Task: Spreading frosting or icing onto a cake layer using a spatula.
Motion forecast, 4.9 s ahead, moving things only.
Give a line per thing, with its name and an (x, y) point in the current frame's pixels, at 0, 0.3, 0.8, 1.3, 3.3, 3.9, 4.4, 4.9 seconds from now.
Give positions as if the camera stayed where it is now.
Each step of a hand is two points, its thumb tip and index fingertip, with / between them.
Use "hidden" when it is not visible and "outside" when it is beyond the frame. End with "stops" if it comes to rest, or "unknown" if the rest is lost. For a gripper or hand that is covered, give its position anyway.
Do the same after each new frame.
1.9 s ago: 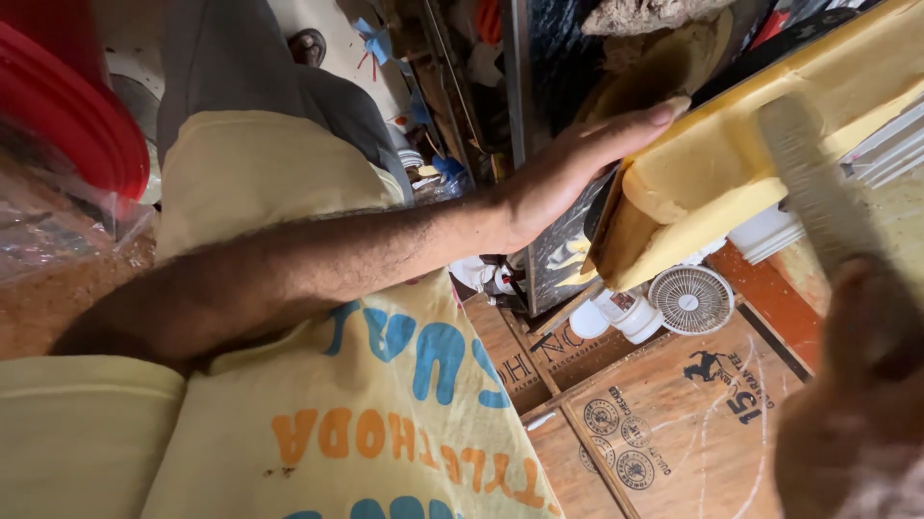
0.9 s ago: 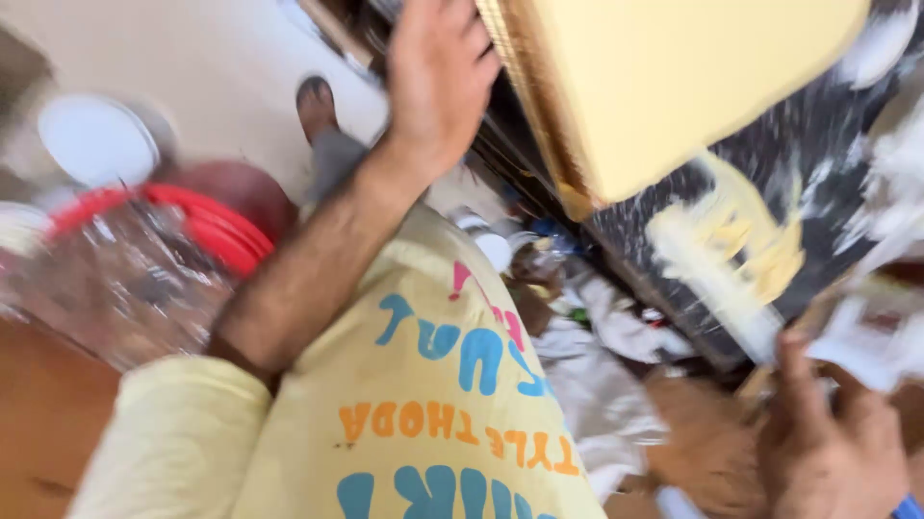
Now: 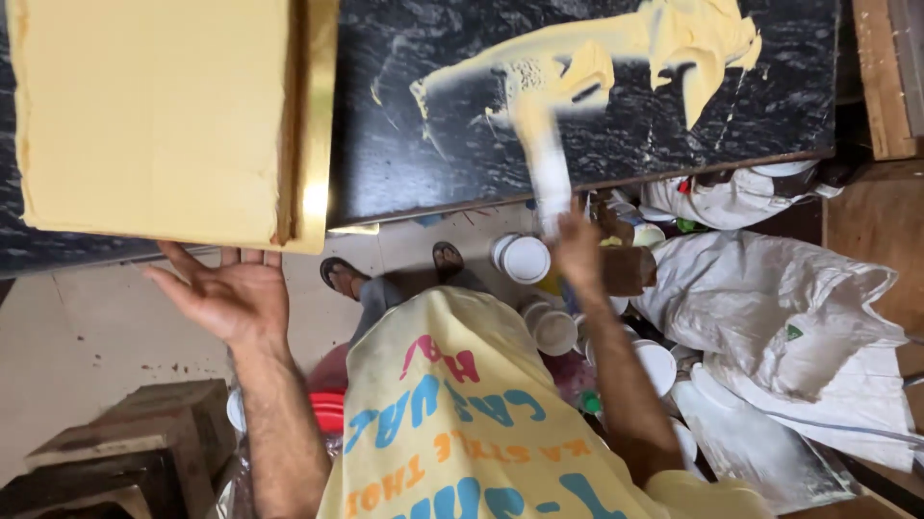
square yellow frosted cake on gold board: (166, 115) (175, 119) (185, 133) (201, 147) (44, 125) (64, 136) (87, 123) (177, 141)
metal icing spatula with blue handle: (553, 195) (587, 134) (595, 166) (532, 216) outside (68, 271) outside (589, 100)
left hand: (146, 278)/(158, 226) (99, 272)/(126, 217) (88, 280)/(129, 219) (130, 303)/(171, 239) (51, 180)/(98, 118) (60, 186)/(87, 111) (152, 285)/(170, 221) (54, 242)/(82, 205)
right hand: (563, 213)/(570, 194) (589, 152)/(604, 128) (570, 202)/(595, 186) (547, 234)/(537, 229) outside outside/(29, 249) outside (600, 141)/(598, 109)

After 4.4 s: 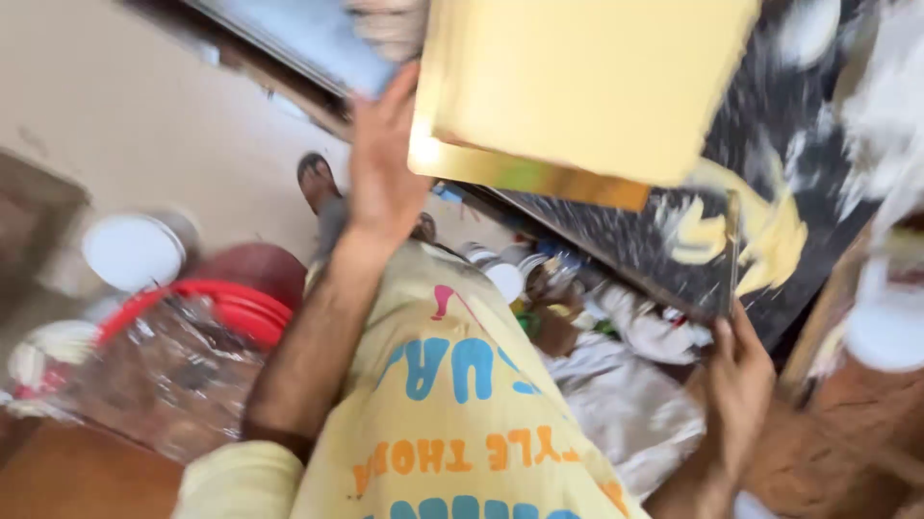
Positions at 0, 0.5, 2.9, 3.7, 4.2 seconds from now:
square yellow frosted cake on gold board: (577, 79) outside outside outside outside
metal icing spatula with blue handle: (731, 281) (521, 255) (678, 43) (505, 251) (481, 204)
left hand: (351, 89)/(414, 62) outside outside (470, 14)/outside outside
right hand: (684, 329)/(698, 306) (504, 275)/(519, 263) (749, 80)/(726, 34) (474, 294)/(499, 274) (465, 238)/(485, 231)

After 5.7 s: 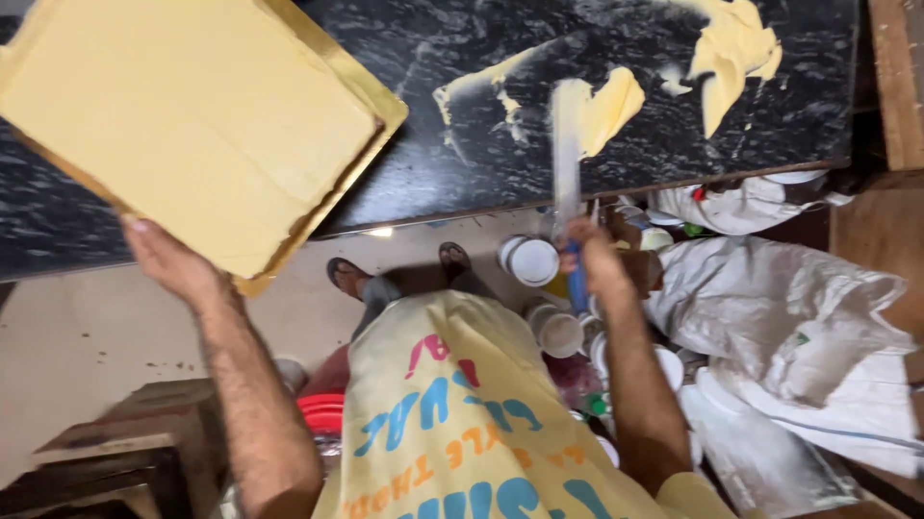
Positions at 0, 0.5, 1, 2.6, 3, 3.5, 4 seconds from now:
square yellow frosted cake on gold board: (195, 123) (245, 130) (295, 137) (83, 106) (255, 98) (226, 176) (215, 159)
metal icing spatula with blue handle: (569, 195) (643, 155) (616, 159) hidden (569, 102) (670, 173) (525, 210)
right hand: (569, 227)/(566, 228) (659, 194)/(654, 162) (639, 210)/(634, 175) unknown

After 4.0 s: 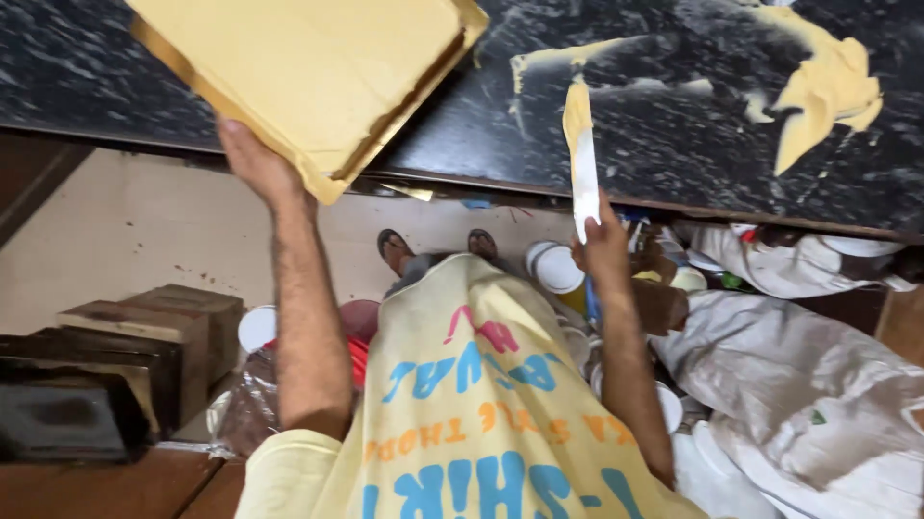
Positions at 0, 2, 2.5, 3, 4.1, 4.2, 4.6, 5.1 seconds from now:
square yellow frosted cake on gold board: (310, 65) (230, 5) (198, 13) (199, 27) (212, 32) (217, 12) (298, 4) (322, 3)
metal icing spatula with blue handle: (585, 195) outside outside (289, 12) (302, 62) (345, 67) (671, 55) (853, 151)
left hand: (225, 125)/(222, 103) (250, 135)/(288, 89) (234, 117)/(275, 68) (222, 113)/(264, 59) (193, 86)/(232, 28) (198, 88)/(239, 34) (233, 112)/(274, 86) (244, 120)/(264, 84)
right hand: (597, 217)/(611, 188) outside unknown

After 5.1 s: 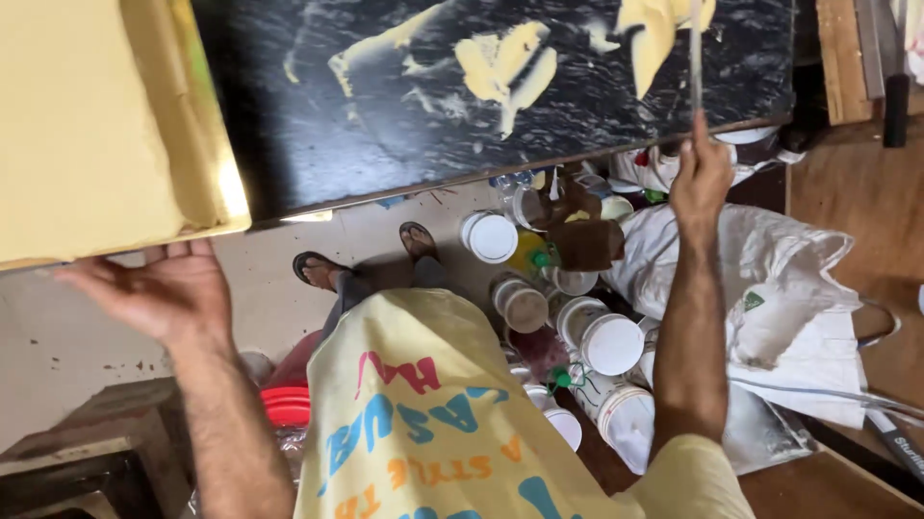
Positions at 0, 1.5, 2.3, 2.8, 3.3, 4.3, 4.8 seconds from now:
square yellow frosted cake on gold board: (101, 115) (63, 127) (89, 180) (123, 244) (28, 122) outside outside
metal icing spatula with blue handle: (696, 87) (462, 183) (475, 200) (571, 162) (440, 113) (97, 168) outside
left hand: (59, 279)/(77, 219) outside/(25, 231) outside/(11, 229) outside/(22, 236) outside outside outside
right hand: (683, 148)/(693, 113) (475, 204)/(474, 187) (494, 233)/(491, 213) (589, 196)/(583, 173) (480, 187)/(465, 144) unknown

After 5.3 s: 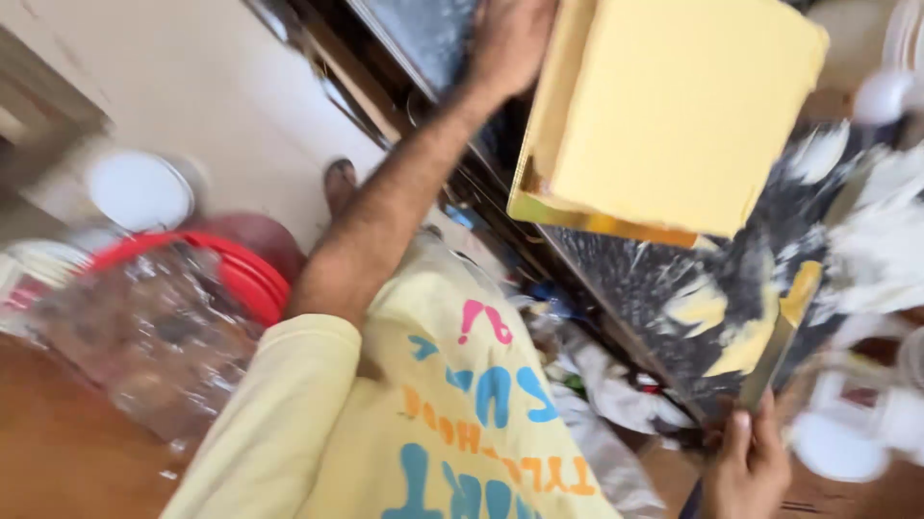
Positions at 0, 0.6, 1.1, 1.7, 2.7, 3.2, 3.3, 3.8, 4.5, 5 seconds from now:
square yellow frosted cake on gold board: (534, 69) (479, 84) (534, 162) (655, 96) (599, 44) (580, 57) (584, 71) (668, 130) (509, 51) (574, 60)
metal icing spatula with blue handle: (762, 375) (675, 359) (621, 354) (894, 245) hidden hidden hidden (803, 348) (671, 389) (642, 309)
right hand: (736, 412)/(749, 379) (649, 379)/(667, 370) (624, 371)/(622, 353) (914, 316)/(903, 265) unknown

